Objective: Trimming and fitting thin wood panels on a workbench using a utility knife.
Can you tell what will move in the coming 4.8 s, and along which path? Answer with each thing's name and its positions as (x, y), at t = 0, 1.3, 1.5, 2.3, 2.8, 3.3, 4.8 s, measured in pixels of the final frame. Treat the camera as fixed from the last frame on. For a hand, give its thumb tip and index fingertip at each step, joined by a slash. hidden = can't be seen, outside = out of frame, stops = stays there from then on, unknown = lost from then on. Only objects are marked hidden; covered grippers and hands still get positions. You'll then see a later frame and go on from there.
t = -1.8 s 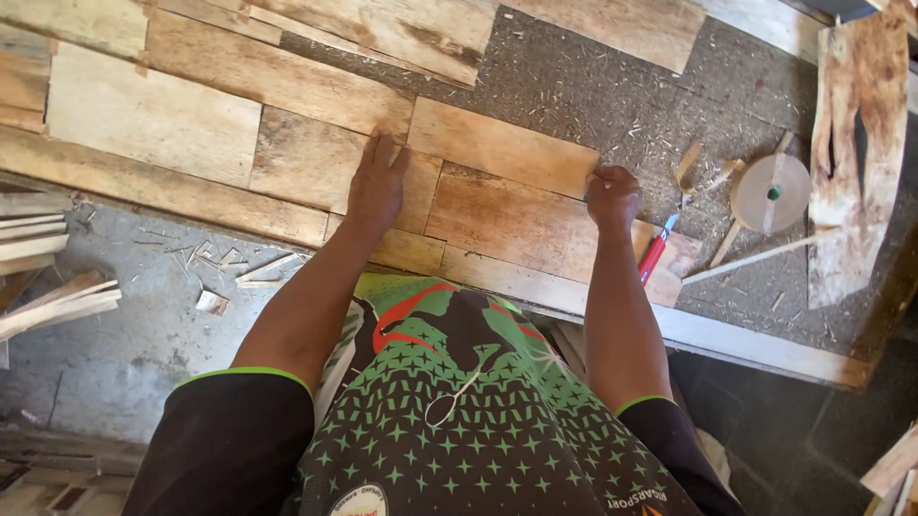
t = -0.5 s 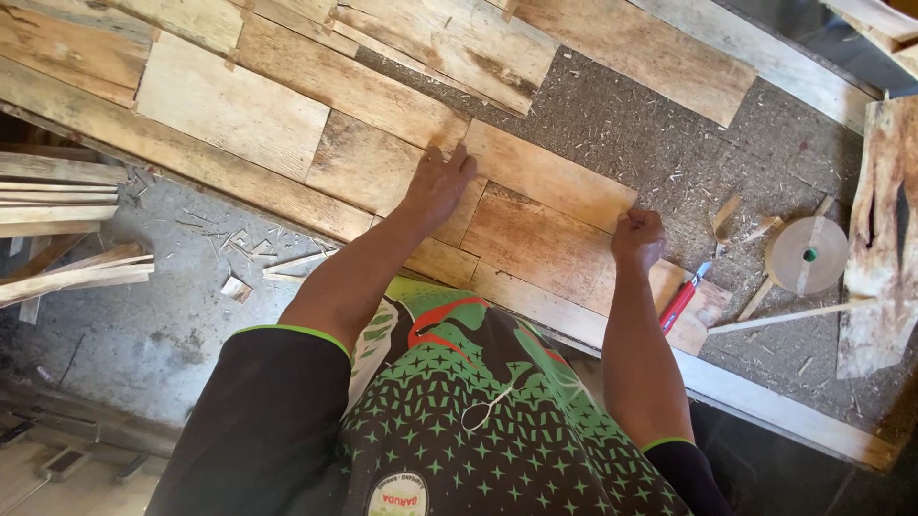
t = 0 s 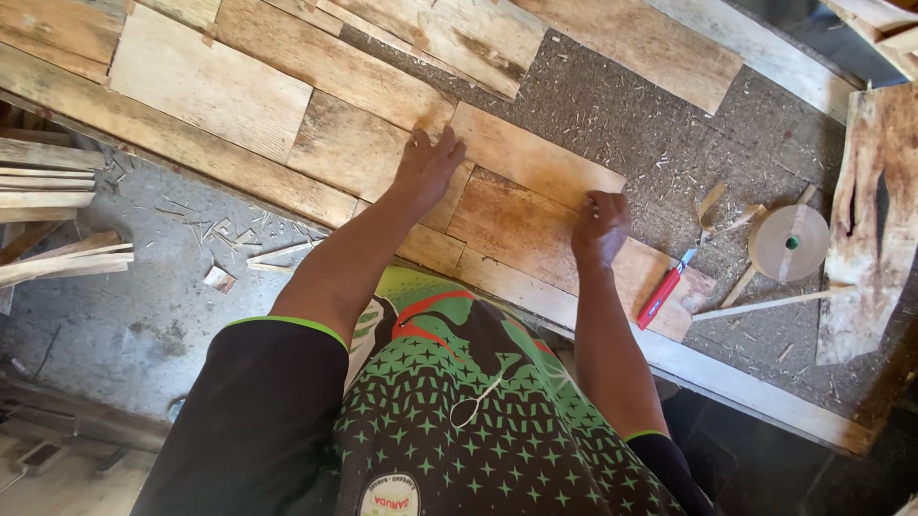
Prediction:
left hand: (439, 171)/(461, 136) (478, 196)/(481, 135) (477, 197)/(479, 136) (473, 198)/(477, 134) (468, 193)/(476, 136) (466, 193)/(475, 137) (466, 200)/(477, 148)
right hand: (596, 205)/(595, 197) (563, 217)/(563, 181) (532, 218)/(547, 180) (527, 228)/(553, 197) (512, 270)/(538, 242) (506, 210)/(521, 171) (640, 291)/(664, 289)

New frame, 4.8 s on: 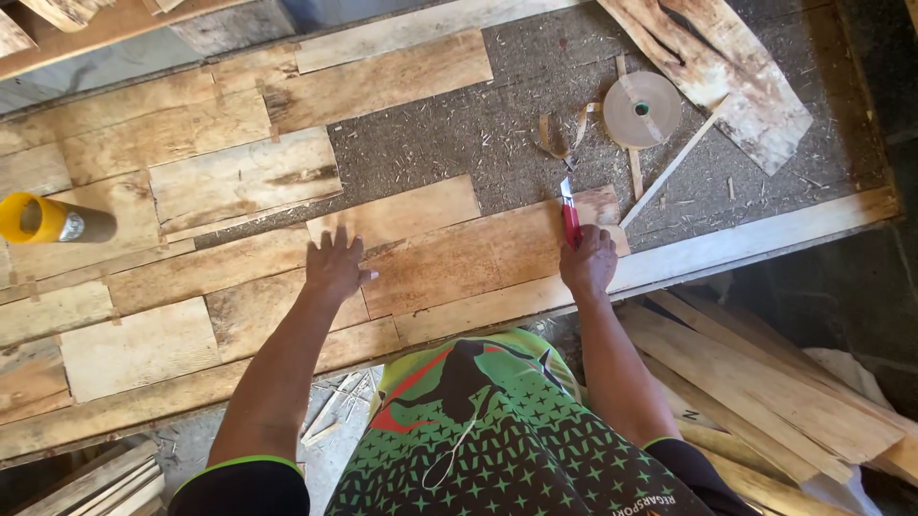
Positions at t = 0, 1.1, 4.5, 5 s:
red utility knife: (571, 219) (665, 194) hidden hidden
left hand: (376, 276)/(358, 233) (373, 275)/(343, 233) (359, 271)/(326, 236) (359, 272)/(328, 236)
right hand: (565, 244)/(580, 230) (628, 210)/(653, 219) unknown

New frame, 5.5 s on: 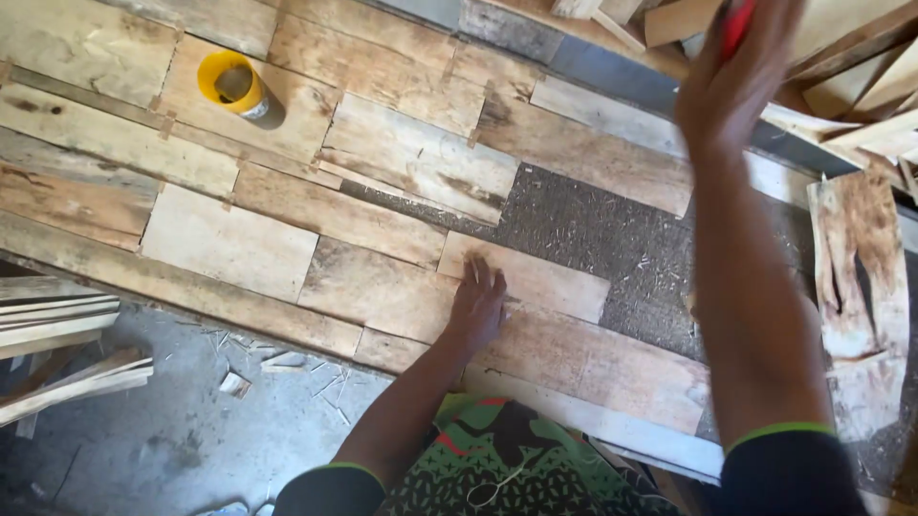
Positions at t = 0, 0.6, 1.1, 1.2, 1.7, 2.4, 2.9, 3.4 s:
red utility knife: (737, 26) (613, 393) (614, 410) (615, 417) (607, 438) (619, 462) outside outside
left hand: (508, 313)/(498, 269) (514, 309)/(504, 269) (510, 300)/(501, 269) (512, 298)/(502, 266) (505, 287)/(491, 272) (511, 286)/(497, 260) (598, 383)/(607, 338) (625, 439)/(666, 422)
right hand: (728, 24)/outside (608, 394)/(606, 380) (611, 410)/(611, 399) (613, 418)/(612, 408) (603, 441)/(608, 431) (612, 459)/(618, 456) outside outside

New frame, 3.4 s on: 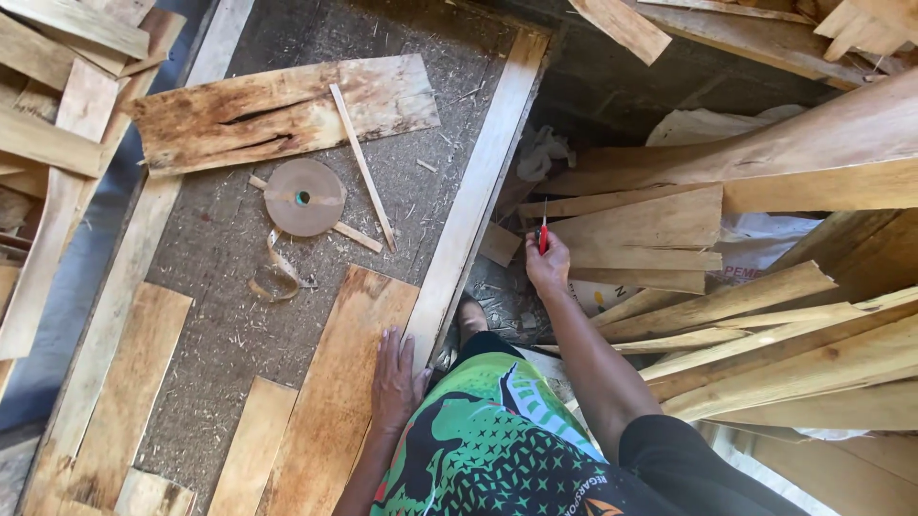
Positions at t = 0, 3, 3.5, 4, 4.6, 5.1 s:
red utility knife: (542, 239) hidden hidden outside (293, 222) (270, 327)
long notched wood veneer strip: hidden hidden hidden outside (267, 255) (223, 339)
left hand: (427, 371)/(409, 335) (432, 376)/(410, 313) (433, 383)/(397, 337) (393, 390)/(356, 361) (299, 418)/(279, 400) (301, 475)/(295, 460)

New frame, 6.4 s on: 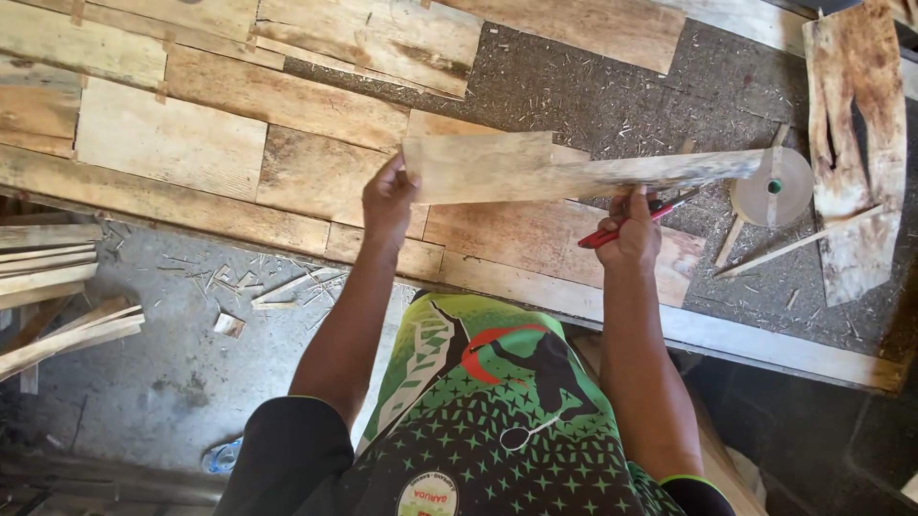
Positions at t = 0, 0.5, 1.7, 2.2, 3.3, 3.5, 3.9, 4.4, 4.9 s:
red utility knife: (634, 219) (614, 217) (649, 228) (633, 217) (634, 179) (635, 174) (652, 146) (644, 149) (603, 183)
long notched wood veneer strip: (571, 175) (519, 169) (513, 173) (527, 176) (618, 138) (629, 137) (644, 121) (692, 94) (593, 94)
left hand: (422, 175)/(413, 152) (388, 158)/(376, 152) (362, 155)/(357, 150) (374, 180)/(365, 179) (482, 243)/(479, 227) (493, 243)/(492, 231) (516, 226)/(520, 216) (580, 228)/(578, 171) (533, 187)/(535, 151)
right hand: (641, 189)/(637, 190) (613, 185)/(611, 187) (652, 199)/(651, 201) (637, 187)/(635, 188) (626, 145)/(630, 146) (617, 145)/(628, 139) (626, 132)/(636, 119) (616, 130)/(629, 124) (581, 184)/(591, 171)

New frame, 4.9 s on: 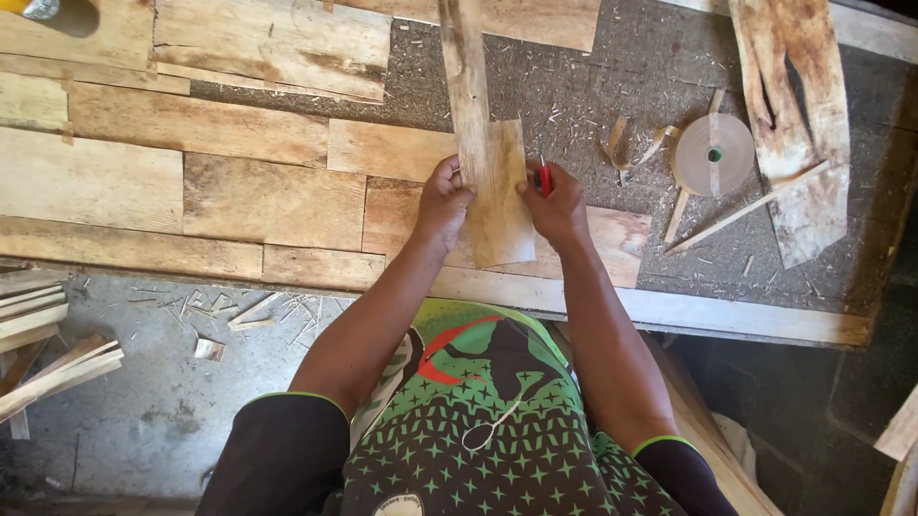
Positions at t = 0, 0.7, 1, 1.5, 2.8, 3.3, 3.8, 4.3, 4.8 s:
red utility knife: (545, 181) (546, 173) (546, 170) (510, 150) (505, 170) (507, 191) (507, 211) (507, 224) (510, 246)
long notched wood veneer strip: (473, 115) (477, 130) (477, 139) (485, 128) stops
left hand: (475, 192)/(472, 156) (541, 471)/(581, 480) (512, 222)/(517, 223) (484, 219)/(492, 179) (486, 236)/(491, 176) (490, 237)/(492, 177) (492, 241)/(493, 177) (495, 247)/(492, 179) (490, 237)/(495, 177)
right hand: (523, 184)/(532, 169) (525, 170)/(532, 161) (532, 176)/(549, 156) (508, 163)/(512, 134) (507, 182)/(505, 151) (512, 201)/(509, 170) (512, 221)/(511, 189) (511, 236)/(510, 204) (514, 256)/(513, 226)

